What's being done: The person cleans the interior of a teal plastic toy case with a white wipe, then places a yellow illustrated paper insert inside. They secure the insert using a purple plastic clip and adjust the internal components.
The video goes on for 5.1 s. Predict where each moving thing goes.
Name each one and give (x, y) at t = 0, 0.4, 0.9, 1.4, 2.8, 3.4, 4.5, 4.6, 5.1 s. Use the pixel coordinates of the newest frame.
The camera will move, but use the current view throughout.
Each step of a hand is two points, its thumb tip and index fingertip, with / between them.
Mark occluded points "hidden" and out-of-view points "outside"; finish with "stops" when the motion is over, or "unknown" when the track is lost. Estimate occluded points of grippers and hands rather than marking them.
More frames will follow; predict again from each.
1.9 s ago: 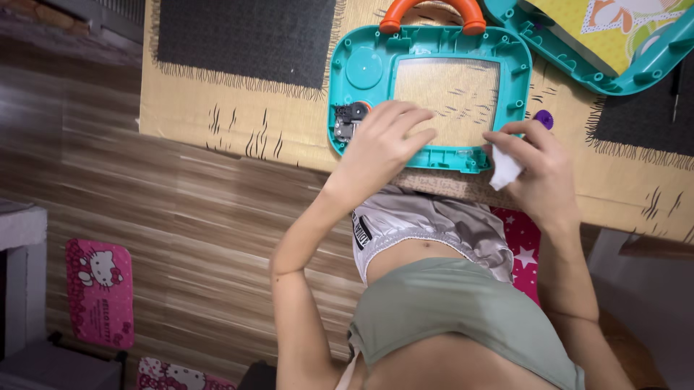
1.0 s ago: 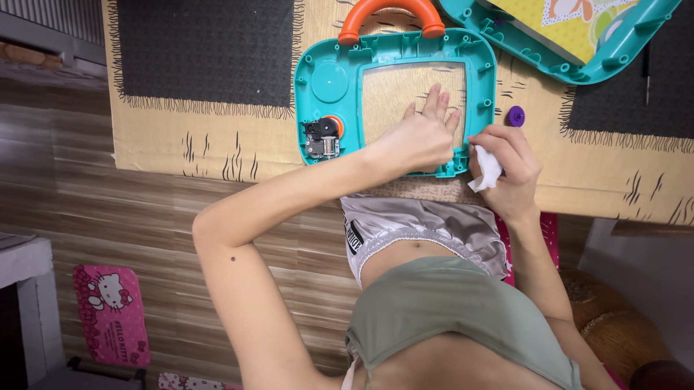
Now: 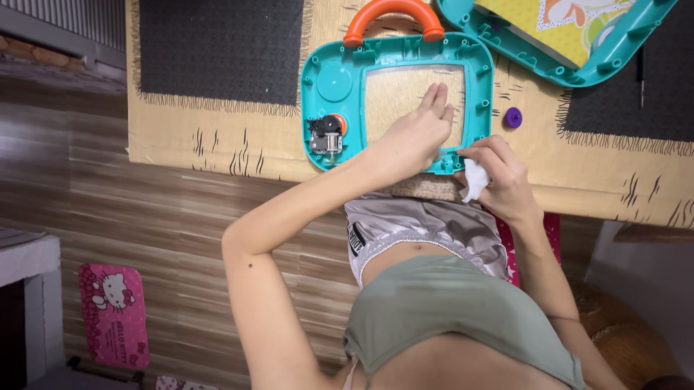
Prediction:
crumpled white wipe: (474, 180) (472, 187) (469, 190) (470, 188) (477, 185) (475, 185) (542, 134) (458, 135) (404, 157)
left hand: (428, 151)/(445, 104) (432, 154)/(447, 106) (430, 146)/(445, 110) (455, 113)/(468, 102) (424, 166)/(446, 112) (432, 145)/(446, 107) (342, 123)/(316, 80) (340, 122)/(316, 86) (326, 122)/(316, 97)
right hand: (456, 176)/(461, 154) (454, 178)/(462, 155) (453, 180)/(460, 157) (451, 181)/(459, 158) (456, 177)/(462, 155) (454, 178)/(461, 154) (533, 133)/(537, 120) (462, 141)/(454, 133) (423, 151)/(403, 153)

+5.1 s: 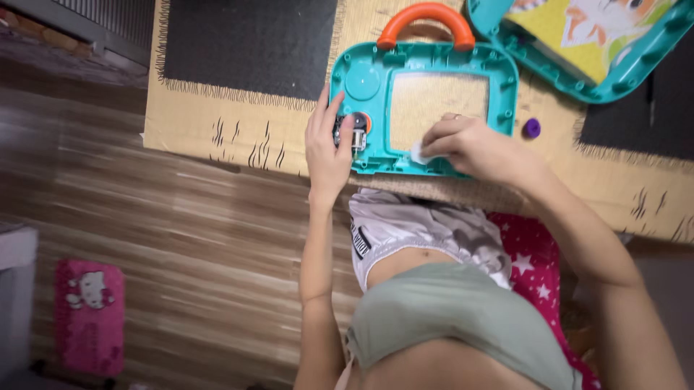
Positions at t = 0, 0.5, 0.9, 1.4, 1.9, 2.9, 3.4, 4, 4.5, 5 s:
teal toy case front with orange handle: (423, 109) (420, 103) (424, 101) (435, 108) stops
crumpled white wipe: (421, 154) (399, 143) (371, 85) (400, 142) (438, 127) (401, 72) (421, 77) (440, 142) (468, 133) (490, 112)
left hand: (349, 114)/(341, 90) (339, 111)/(330, 84) (337, 110)/(325, 81) (338, 112)/(325, 83) (338, 112)/(330, 85) (339, 111)/(337, 86) stops
right hand: (439, 150)/(420, 150) (431, 150)/(405, 144) (388, 98)/(369, 79) (406, 143)/(393, 116) (459, 146)/(435, 124) (419, 89)/(400, 79) (438, 97)/(419, 86) (470, 147)/(444, 146) (495, 144)/(472, 136) (505, 124)/(488, 121)

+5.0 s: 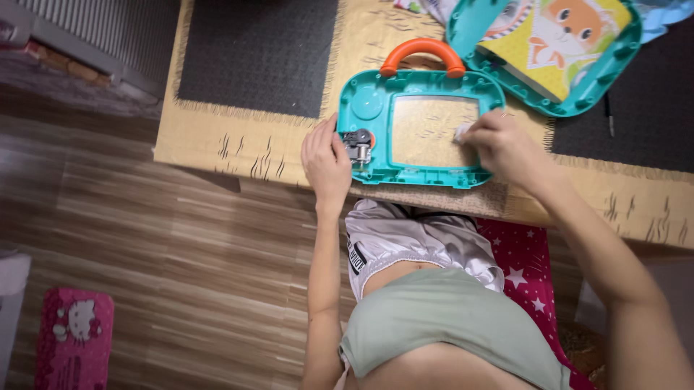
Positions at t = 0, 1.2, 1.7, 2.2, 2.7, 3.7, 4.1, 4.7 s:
teal toy case front with orange handle: (421, 128) (376, 106) (393, 123) (391, 125) (391, 123) (391, 121) (397, 119) (404, 92)
crumpled white wipe: (463, 133) (501, 93) (500, 91) (354, 129) (366, 89) (442, 85) (434, 72) (439, 76)
left hand: (336, 135)/(334, 114) (378, 171)/(380, 173) (386, 193)/(394, 191) (386, 189)/(392, 188) (387, 190)/(391, 187) (400, 213)/(399, 180) (385, 125)/(353, 82) (377, 102)/(339, 60)
right hand: (476, 143)/(462, 140) (496, 105)/(506, 102) (496, 99)/(509, 86) (371, 137)/(355, 132) (378, 101)/(363, 94) (455, 93)/(444, 88) (411, 127)/(438, 42) (409, 133)/(441, 38)

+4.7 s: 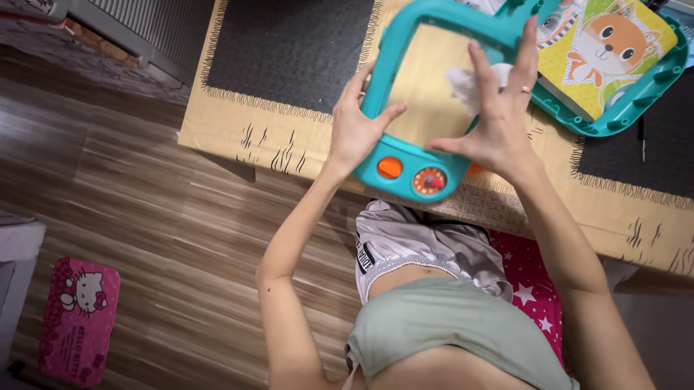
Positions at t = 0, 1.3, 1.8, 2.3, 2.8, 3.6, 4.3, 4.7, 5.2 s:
teal toy case front with orange handle: (434, 100) (446, 123) (477, 144) (460, 154) (451, 163) (459, 150) (481, 135) (486, 134) (479, 132)
crumpled white wipe: (473, 87) (506, 160) (534, 163) (527, 166) (518, 167) (526, 159) (535, 156) stops
left hand: (405, 106)/(371, 61) (423, 194)/(434, 193) (426, 118)/(431, 105) (454, 122)/(454, 101) (446, 127)/(444, 110) (448, 154)/(478, 108) (427, 167)/(477, 117) (433, 183)/(482, 118) (467, 193)/(530, 106)
right hand: (434, 141)/(480, 47) (544, 148)/(510, 102) (579, 156)/(538, 132) (573, 158)/(530, 128) (560, 154)/(516, 130) (569, 145)/(532, 121) (571, 147)/(538, 121) (569, 144)/(541, 123) (571, 150)/(539, 117)

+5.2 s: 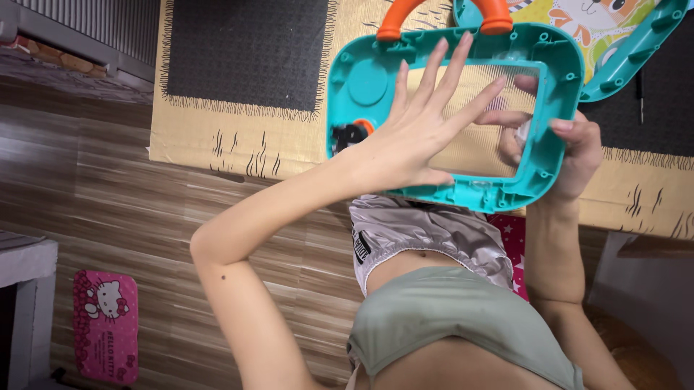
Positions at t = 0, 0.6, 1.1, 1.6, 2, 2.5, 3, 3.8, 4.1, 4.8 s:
teal toy case front with orange handle: (453, 115) (436, 101) (414, 107) (419, 117) (351, 68) (415, 116) (412, 110) (411, 107) (411, 106) (413, 116)
crumpled white wipe: (522, 133) (475, 135) (442, 137) (416, 158) (478, 120) (498, 94) (377, 76) (378, 56) (374, 83) (382, 79)
left hand: (447, 182)/(503, 83) (312, 91)/(334, 72) (323, 105)/(338, 89) (330, 107)/(340, 90) (333, 147)/(299, 119) (413, 188)/(416, 181) (414, 179)/(420, 163) (416, 178)/(419, 163) (416, 175)/(416, 162) (415, 181)/(422, 168)
right hand: (558, 125)/(521, 87) (577, 89)/(552, 53) (464, 145)/(456, 131) (430, 171)/(418, 160) (492, 116)/(492, 113) (515, 96)/(520, 90) (390, 87)/(376, 79) (397, 66)/(376, 62) (384, 95)/(376, 82) (392, 86)/(384, 74)

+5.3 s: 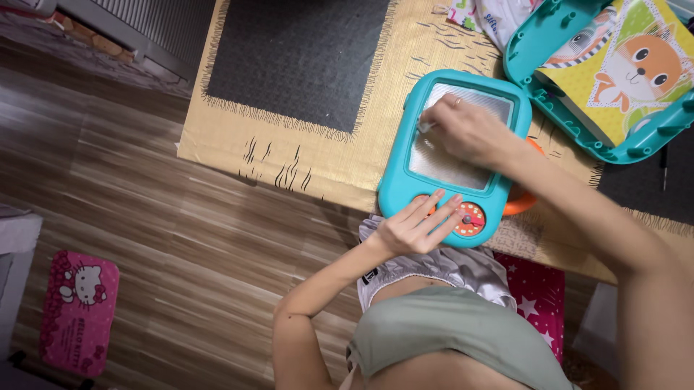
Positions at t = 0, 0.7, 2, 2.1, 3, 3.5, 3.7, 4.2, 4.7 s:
teal toy case front with orange handle: (455, 157) (458, 160) (455, 160) (454, 160) (467, 135) (483, 122) (472, 130) (419, 153) (428, 152)
crumpled white wipe: (424, 126) (420, 146) (431, 93) (421, 112) (540, 104) (564, 116) (543, 167) (568, 167) (409, 125)
left hand: (449, 217)/(456, 206) (451, 218)/(457, 209) (414, 150)/(399, 124) (413, 150)/(398, 124) (429, 124)/(412, 97) (430, 124)/(409, 85) (404, 150)/(378, 119) (408, 209)/(423, 204) (420, 212)/(383, 174)
right hand: (430, 130)/(428, 117) (432, 156)/(423, 145) (436, 102)/(430, 97) (429, 126)/(421, 119) (535, 102)/(545, 101) (556, 110)/(567, 110) (529, 160)/(545, 159) (567, 170)/(573, 165) (424, 146)/(408, 127)

